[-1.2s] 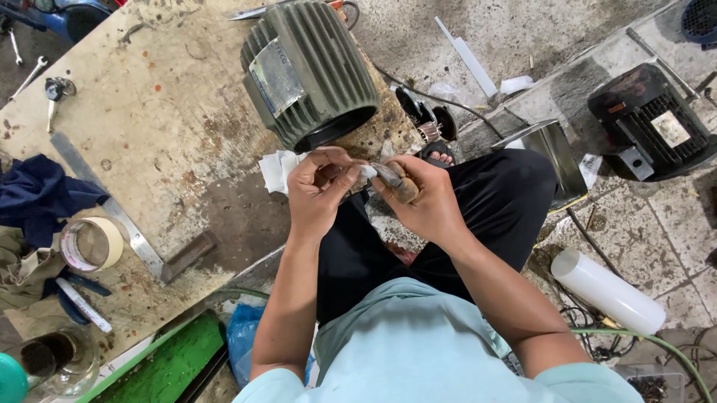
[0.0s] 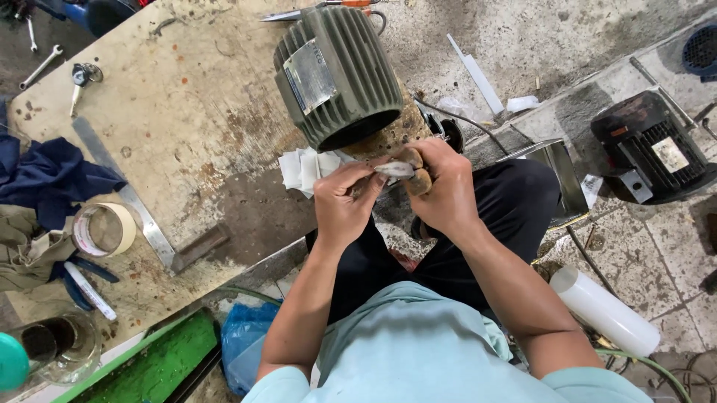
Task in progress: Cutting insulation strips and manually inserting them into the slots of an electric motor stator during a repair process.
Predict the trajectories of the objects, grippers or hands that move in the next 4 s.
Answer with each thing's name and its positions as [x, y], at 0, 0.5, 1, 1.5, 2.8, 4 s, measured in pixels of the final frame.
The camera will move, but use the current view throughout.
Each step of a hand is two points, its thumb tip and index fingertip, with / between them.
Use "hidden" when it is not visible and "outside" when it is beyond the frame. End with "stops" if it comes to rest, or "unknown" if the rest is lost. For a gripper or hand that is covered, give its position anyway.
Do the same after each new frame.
yellow-handled snips: [412, 175] [414, 168] [412, 165] [403, 170] [431, 138] [401, 126]
small white insulation strip: [391, 170] [388, 164] [377, 168] [370, 158] [364, 157] [377, 171]
left hand: [382, 171]/[383, 162] [378, 161]/[379, 154] [369, 159]/[375, 155] [368, 163]/[366, 148] [358, 165]/[357, 146] [371, 176]/[372, 160]
right hand: [402, 157]/[396, 158] [390, 159]/[401, 169] [382, 168]/[398, 183] [387, 183]/[392, 182] [426, 169]/[442, 136] [385, 167]/[383, 161]

